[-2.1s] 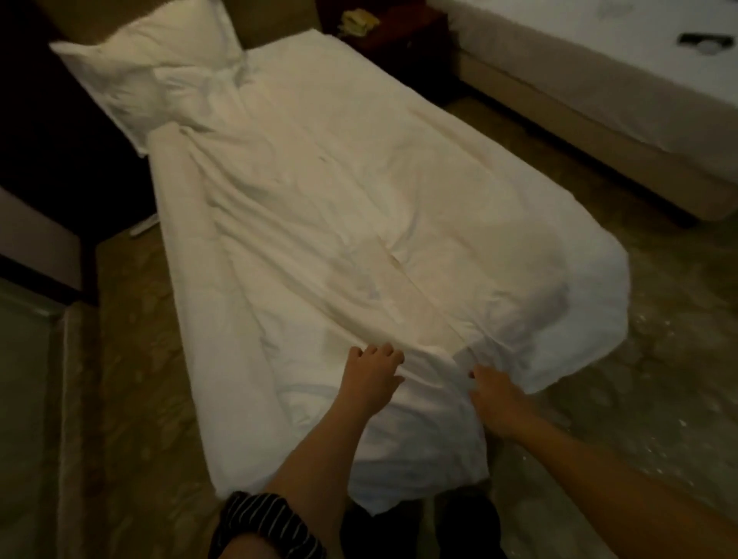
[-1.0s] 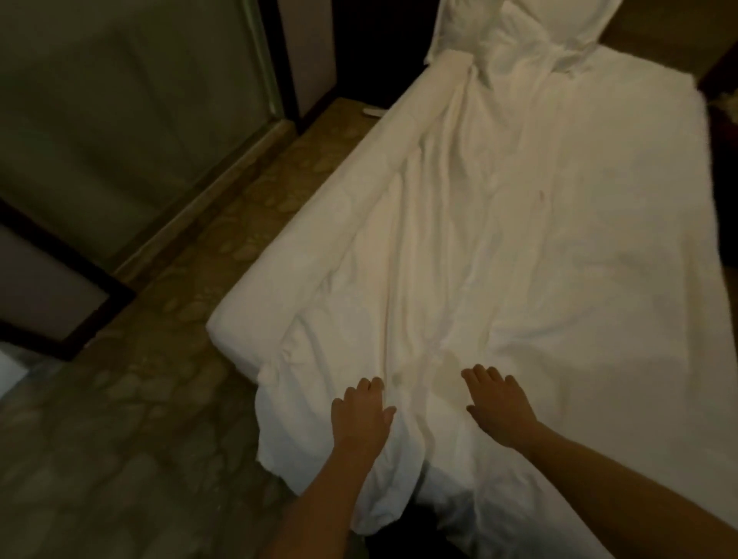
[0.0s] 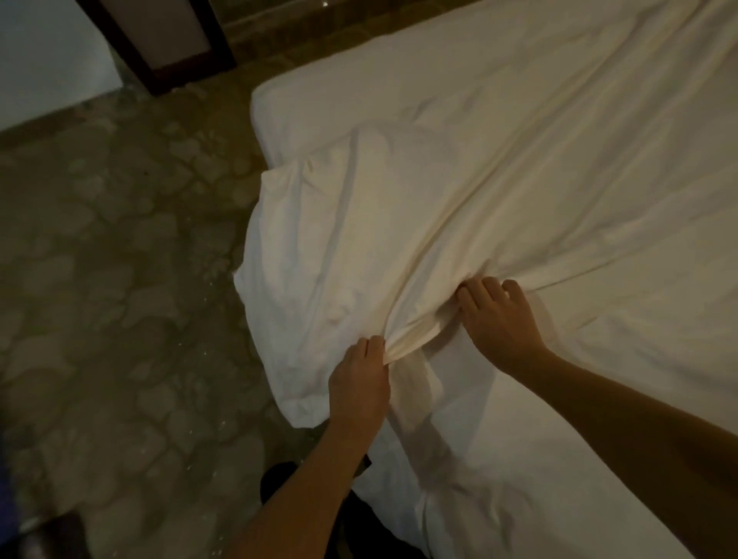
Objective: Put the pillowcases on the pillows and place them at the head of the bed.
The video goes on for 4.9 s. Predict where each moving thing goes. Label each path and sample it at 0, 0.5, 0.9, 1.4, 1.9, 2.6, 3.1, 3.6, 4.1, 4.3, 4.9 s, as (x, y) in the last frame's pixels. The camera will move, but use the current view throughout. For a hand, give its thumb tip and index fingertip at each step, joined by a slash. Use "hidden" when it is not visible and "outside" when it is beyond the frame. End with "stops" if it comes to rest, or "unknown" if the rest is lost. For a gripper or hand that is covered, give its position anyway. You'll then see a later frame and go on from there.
white duvet in cover: (530, 254) (598, 285) (608, 339) (493, 304) (389, 297) (389, 297) (389, 297) (389, 297) (388, 336) (367, 350) (304, 403)
left hand: (385, 373)/(383, 358) (414, 431)/(423, 391) (433, 497)/(448, 448) (334, 428)/(326, 426) (201, 337)/(200, 336) (206, 257)/(216, 244) (205, 280)/(226, 254) (241, 310)/(269, 283) (250, 294)/(253, 291) (242, 305)/(247, 290) (162, 293)/(156, 293)
right hand: (471, 304)/(468, 293) (547, 368)/(523, 352) (580, 430)/(557, 398) (433, 407)/(425, 400) (305, 374)/(309, 358) (256, 312)/(286, 305) (223, 331)/(258, 326) (244, 330)/(282, 328) (257, 329)/(265, 319) (240, 324)/(238, 323) (223, 369)/(225, 359)

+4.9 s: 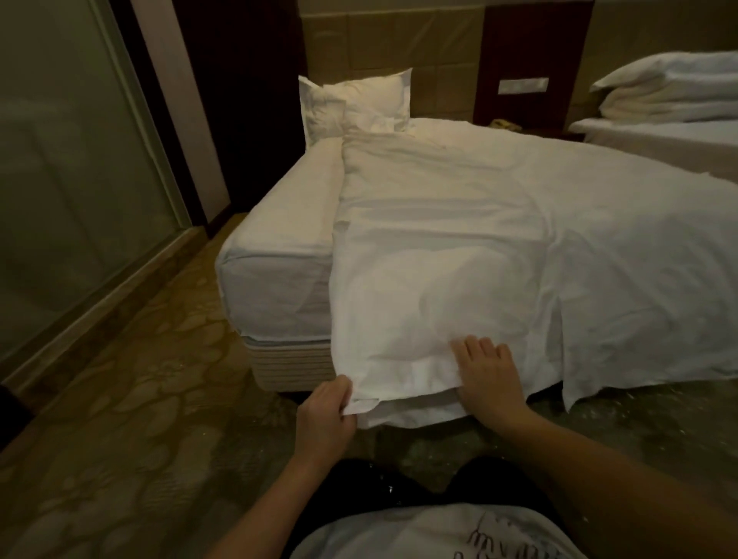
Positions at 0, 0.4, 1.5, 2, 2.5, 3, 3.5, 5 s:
white duvet in cover: (519, 225) (513, 247) (519, 235) (507, 234) (506, 249) (508, 255) (488, 256) (464, 255)
left hand: (349, 401)/(346, 405) (336, 422)/(331, 431) (361, 451)/(358, 440) (404, 405)/(387, 405) (445, 392)/(435, 393) (419, 410)/(412, 410) (399, 405)/(379, 382) (402, 385)/(375, 388)
right hand: (466, 384)/(459, 354) (496, 415)/(482, 395) (536, 422)/(539, 419) (510, 350)/(532, 349) (564, 338)/(568, 348) (568, 340)/(574, 349) (456, 378)/(458, 367) (408, 394)/(405, 405)

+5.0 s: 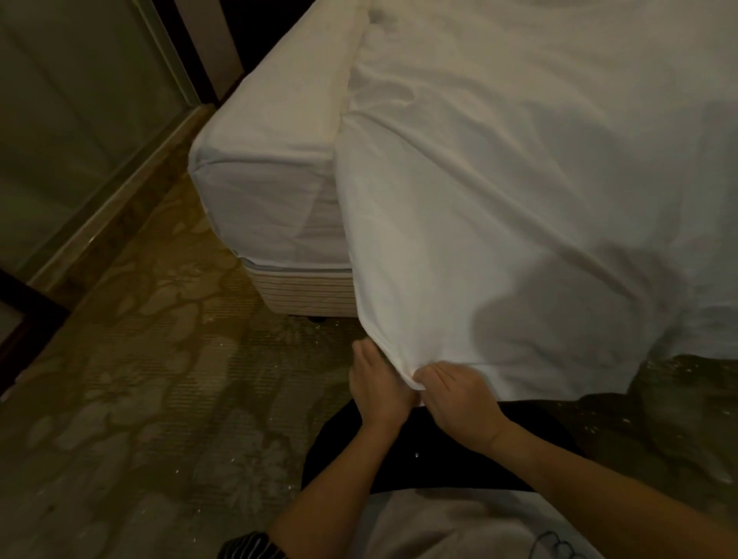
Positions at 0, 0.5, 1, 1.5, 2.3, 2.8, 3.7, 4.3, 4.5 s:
white duvet in cover: (530, 161) (532, 164) (572, 125) (562, 109) stops
left hand: (418, 352)/(385, 346) (365, 384)/(355, 360) (374, 323)/(364, 290) (400, 221)/(383, 122) (398, 204)/(383, 141) (532, 118)/(504, 92) (459, 83)/(462, 66) (479, 115)/(525, 93) (528, 97)/(579, 84)
right hand: (424, 368)/(419, 376) (428, 406)/(411, 386) (436, 338)/(439, 301) (433, 224)/(453, 121) (435, 205)/(454, 117) (556, 84)/(560, 83) (477, 96)/(504, 96) (508, 80)/(545, 80) (533, 89)/(591, 83)

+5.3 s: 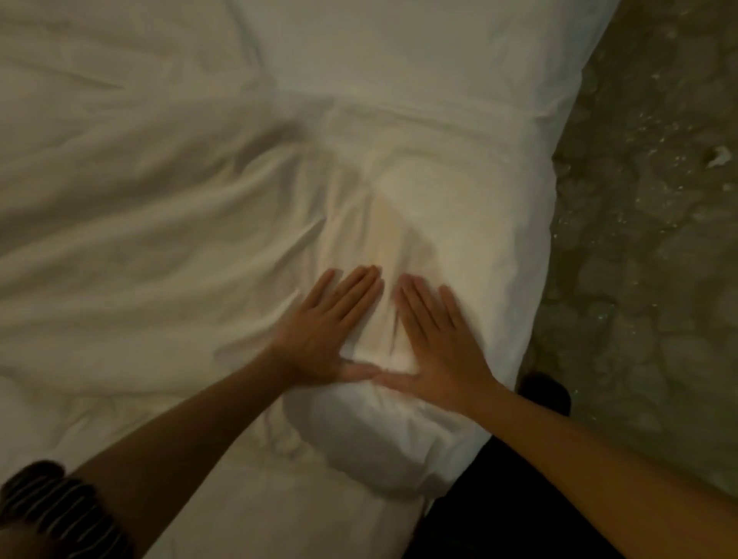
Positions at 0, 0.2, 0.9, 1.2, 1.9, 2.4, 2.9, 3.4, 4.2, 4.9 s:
white duvet in cover: (288, 173) (288, 173) (288, 173) (288, 173) (288, 173) (288, 173) (288, 173) (154, 123) (247, 86) (247, 86)
left hand: (380, 363)/(372, 277) (373, 435)/(351, 343) (339, 502)/(284, 407) (265, 518)/(207, 443) (151, 415)/(167, 342) (193, 241)/(202, 168) (65, 119)/(51, 83) outside/(21, 122) outside outside
right hand: (372, 366)/(404, 287) (370, 497)/(385, 407) (354, 549)/(373, 408) (302, 522)/(326, 425) (194, 422)/(250, 343) (218, 219)/(250, 158) (156, 152)/(194, 132) (120, 103)/(146, 93) (42, 109)/(64, 73) outside

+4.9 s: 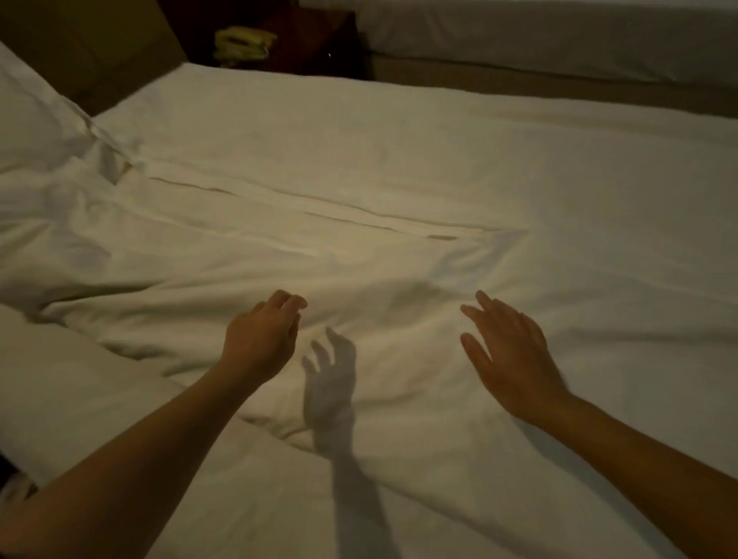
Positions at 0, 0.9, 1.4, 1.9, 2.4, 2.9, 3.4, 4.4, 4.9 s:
white duvet in cover: (415, 254) (415, 254) (415, 254) (181, 194) (159, 165) (139, 168) (133, 188) (58, 161) (98, 176)
white pillow in pillowcase: (35, 127) (35, 127) (35, 127) outside outside outside stops
left hand: (287, 313)/(294, 301) (80, 218)/(89, 205) (39, 188)/(17, 161) (25, 168)/(25, 182) (40, 101)/(45, 98) (21, 118)/(21, 113) outside/(10, 185) outside outside
right hand: (458, 332)/(452, 300) (164, 242)/(192, 228) (134, 214)/(151, 203) (172, 217)/(186, 225) (170, 129)/(181, 134) (108, 196)/(126, 184) (20, 217)/(39, 211) outside outside/(2, 186)

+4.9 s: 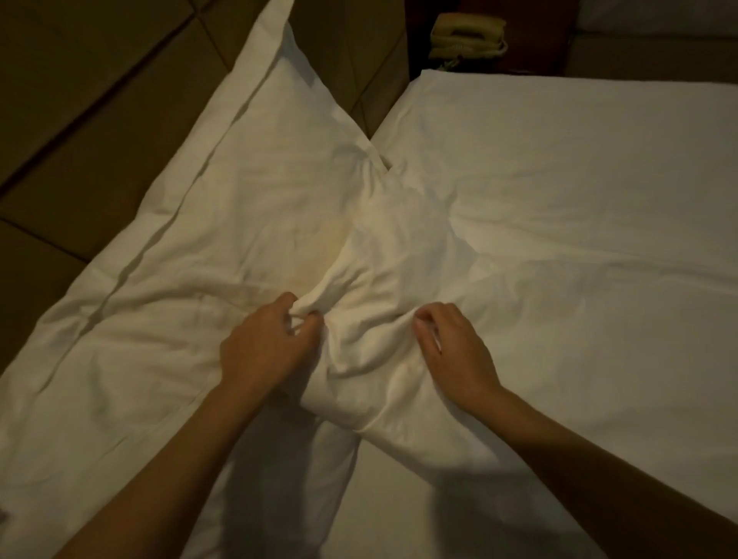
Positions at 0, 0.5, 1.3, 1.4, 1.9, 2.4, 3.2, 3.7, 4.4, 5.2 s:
white duvet in cover: (542, 288) (530, 264) (519, 268) (526, 272) (516, 257) (507, 253) (470, 239) (490, 247) (529, 264) (529, 264)
left hand: (317, 299)/(303, 316) (385, 313)/(367, 307) (364, 220)/(340, 231) (383, 216)/(358, 226) (340, 200)/(331, 192) (393, 285)/(365, 278) (326, 286)/(310, 304) (310, 287)/(303, 260) (461, 258)/(473, 229) (443, 384)/(430, 340)
right hand: (414, 313)/(415, 314) (369, 261)/(401, 259) (400, 244)/(401, 241) (403, 244)/(403, 242) (349, 234)/(368, 236) (369, 238)/(372, 253) (364, 208)/(368, 224) (374, 216)/(373, 223) (471, 290)/(484, 269) (487, 373)/(516, 348)

